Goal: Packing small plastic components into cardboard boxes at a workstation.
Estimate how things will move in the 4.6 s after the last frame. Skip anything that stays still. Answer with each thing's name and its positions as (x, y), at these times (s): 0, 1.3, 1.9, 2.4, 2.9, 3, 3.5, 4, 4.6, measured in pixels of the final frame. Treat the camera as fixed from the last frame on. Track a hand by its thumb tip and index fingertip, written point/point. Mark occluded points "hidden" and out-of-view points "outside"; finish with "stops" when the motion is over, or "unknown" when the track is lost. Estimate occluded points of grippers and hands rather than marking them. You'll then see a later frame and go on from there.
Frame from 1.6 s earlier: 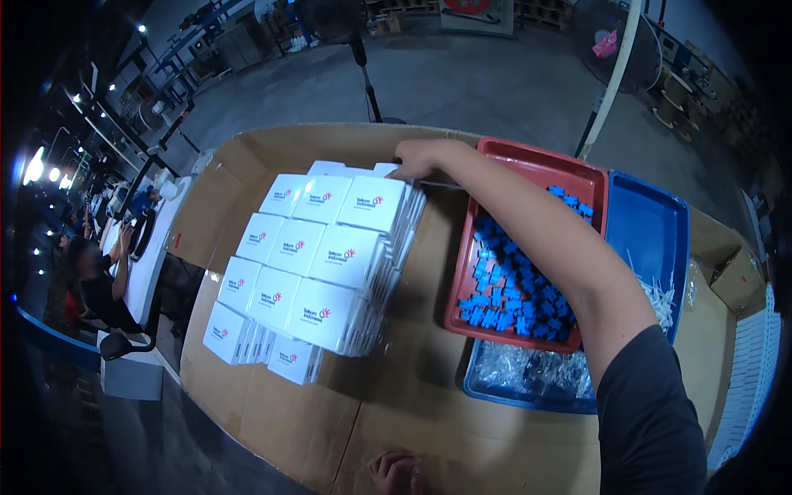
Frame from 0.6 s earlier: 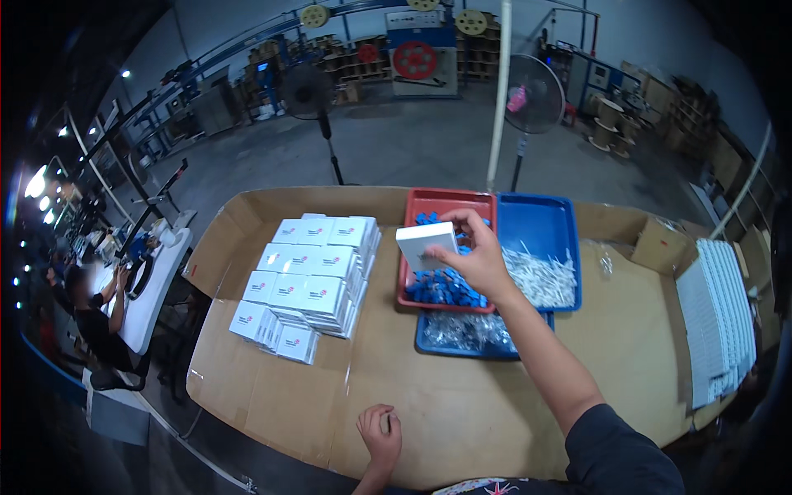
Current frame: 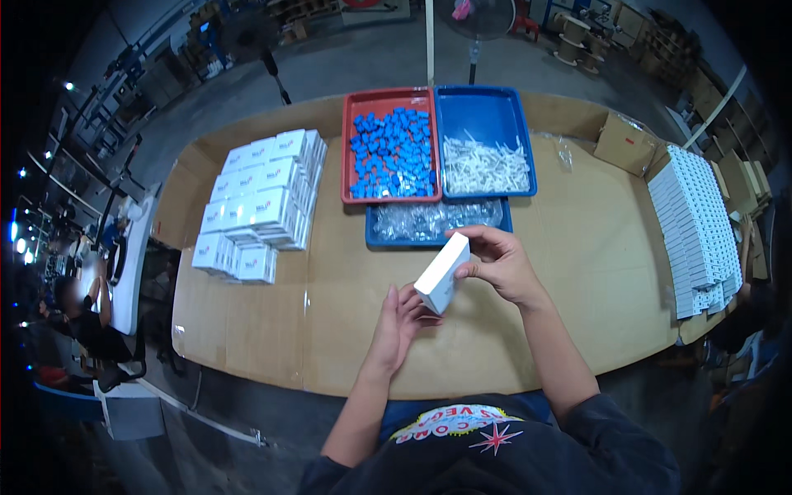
small white plastic box with logo: (442, 272) (449, 300) (446, 296) (444, 296) (434, 294) (436, 295) (436, 305) (439, 303) (436, 311)
left hand: (392, 287)/(422, 284) (438, 289)/(459, 288) (433, 288)/(453, 287) (432, 289)/(447, 284) (436, 293)/(424, 264) (436, 294)/(425, 264) (436, 308)/(428, 277) (443, 309)/(424, 271) (438, 331)/(426, 279)
right hand: (452, 274)/(449, 234) (446, 322)/(446, 277) (448, 316)/(445, 274) (453, 312)/(442, 276) (442, 315)/(440, 284) (443, 317)/(440, 286) (447, 323)/(442, 295) (463, 310)/(451, 287) (437, 315)/(439, 292)

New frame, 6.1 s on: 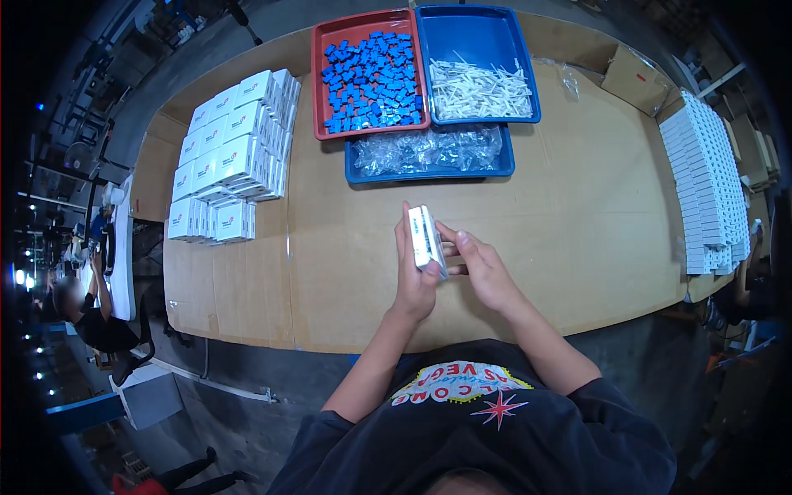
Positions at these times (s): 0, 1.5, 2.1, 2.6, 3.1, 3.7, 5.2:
left hand: (433, 259)/(407, 207) (409, 231)/(410, 213) (400, 229)/(417, 222) (401, 229)/(415, 222) (402, 229)/(418, 225) (415, 233)/(424, 226) (411, 242)/(423, 234)
right hand: (452, 241)/(439, 227) (453, 244)/(438, 215) (439, 266)/(428, 234) unknown

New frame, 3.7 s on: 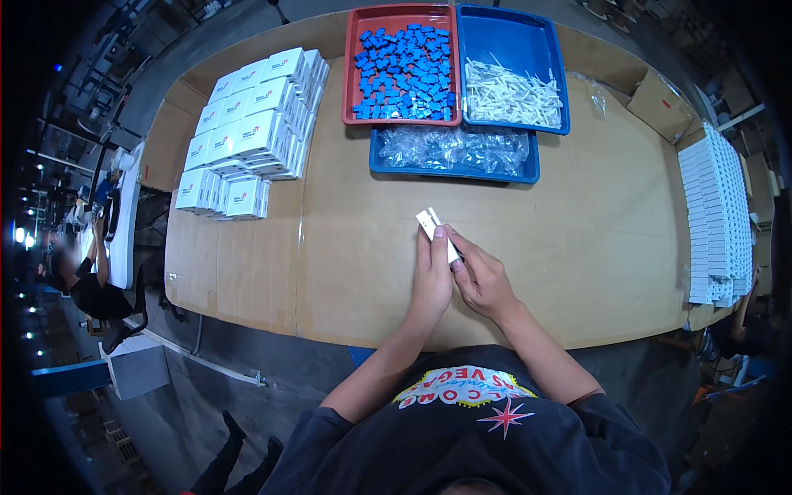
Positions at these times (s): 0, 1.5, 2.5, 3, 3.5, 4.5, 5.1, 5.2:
small white plastic box with logo: (439, 238) (436, 242) (438, 240) (440, 243) (439, 251) (452, 252) (446, 263) (445, 265)
left hand: (435, 231)/(443, 225) (429, 239)/(441, 232) (429, 240)/(428, 207) (429, 250)/(429, 210) (428, 257)/(423, 212) (463, 271)/(440, 210) (440, 276)/(441, 229) (439, 278)/(441, 230)

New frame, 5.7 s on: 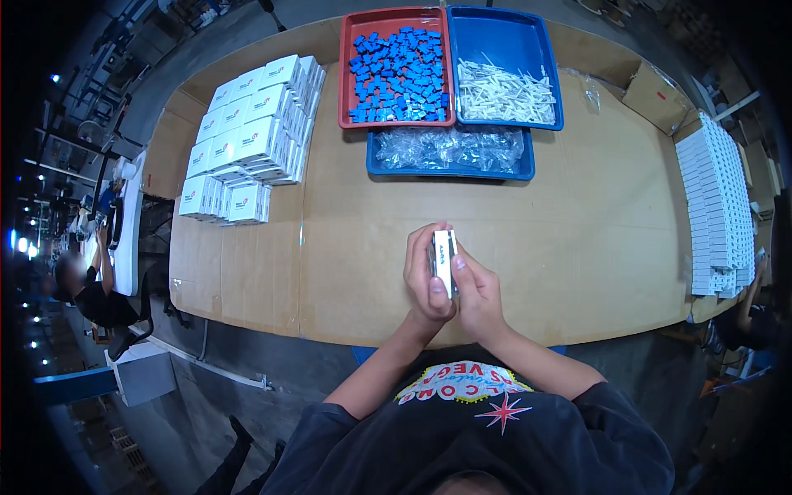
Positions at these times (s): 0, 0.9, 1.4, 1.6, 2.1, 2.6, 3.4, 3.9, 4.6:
small white plastic box with logo: (444, 262) (462, 258) (451, 245) (441, 241) (442, 241) (443, 244) (443, 239) (441, 239) (440, 244)
left hand: (435, 277)/(436, 224) (438, 237)/(468, 233) (440, 239)/(432, 210) (421, 232)/(439, 220) (436, 232)/(447, 229) (438, 236)/(452, 238) (453, 256)/(420, 207) (410, 232)/(429, 203) (411, 248)/(436, 211)
right hand: (458, 260)/(443, 236) (450, 297)/(458, 231) (483, 245)/(464, 210) (457, 270)/(450, 231) (459, 265)/(456, 235) (460, 267)/(457, 238) (470, 248)/(460, 228) (442, 268)/(452, 230) (449, 274)/(452, 242)

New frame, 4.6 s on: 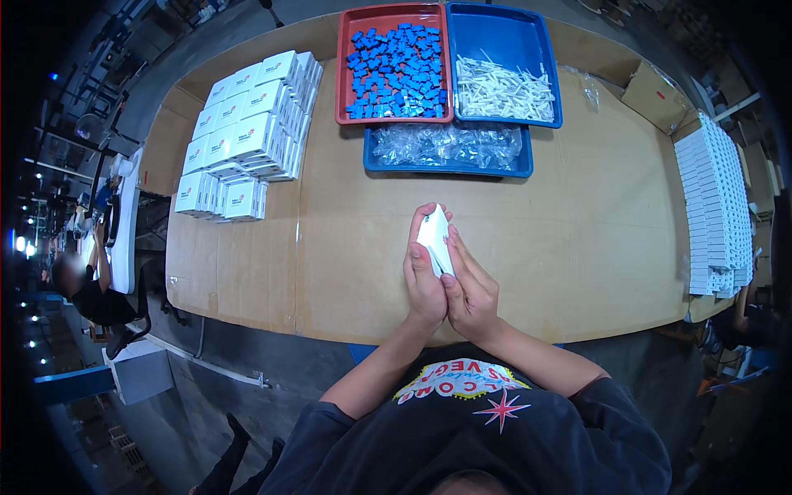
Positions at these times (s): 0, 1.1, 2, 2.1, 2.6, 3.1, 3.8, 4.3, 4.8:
small white plastic box with logo: (436, 241) (443, 236) (435, 247) (435, 251) (445, 249) (435, 249) (438, 258) (434, 240) (460, 257)
left hand: (406, 246)/(432, 208) (427, 236)/(437, 203) (412, 248)/(423, 202) (415, 259)/(424, 203) (453, 273)/(432, 209) (443, 257)/(432, 216) (423, 270)/(433, 227) (420, 240)/(428, 203) (429, 225)/(467, 223)
right hand: (445, 272)/(448, 240) (446, 264)/(453, 228) (460, 243)/(445, 229) (461, 238)/(438, 235) (462, 236)/(442, 237) (438, 255)/(437, 229) (445, 260)/(438, 237) (449, 266)/(454, 220) (447, 294)/(452, 228)

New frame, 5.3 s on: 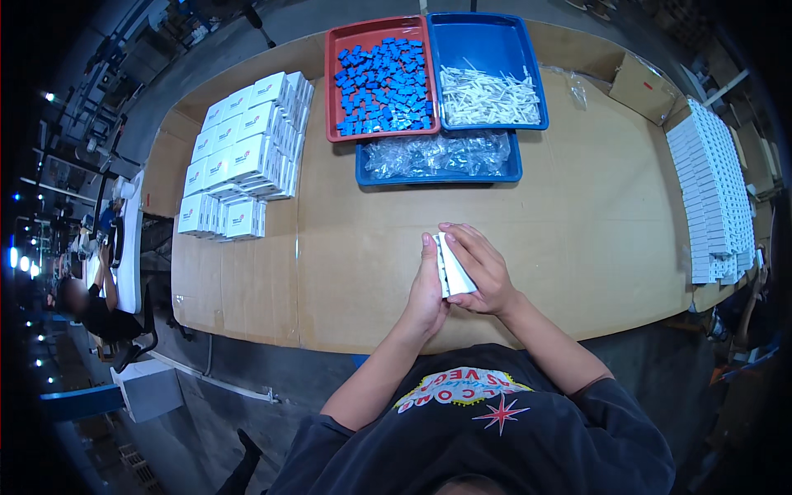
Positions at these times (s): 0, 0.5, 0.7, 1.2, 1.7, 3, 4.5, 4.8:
small white plastic box with logo: (453, 266) (456, 245) (439, 246) (428, 245) (427, 247) (432, 249) (438, 267) (436, 255)
left hand: (422, 238)/(459, 237) (457, 265)/(446, 228) (420, 243)/(418, 216) (423, 240)/(421, 223) (422, 242)/(426, 228) (423, 242)/(420, 214) (424, 291)/(426, 224) (449, 281)/(411, 218)
right hand: (445, 303)/(447, 238) (483, 266)/(454, 218) (480, 247)/(453, 217) (449, 272)/(441, 242) (449, 265)/(440, 243) (438, 268)/(441, 237) (459, 245)/(428, 248) (458, 239)/(440, 242)

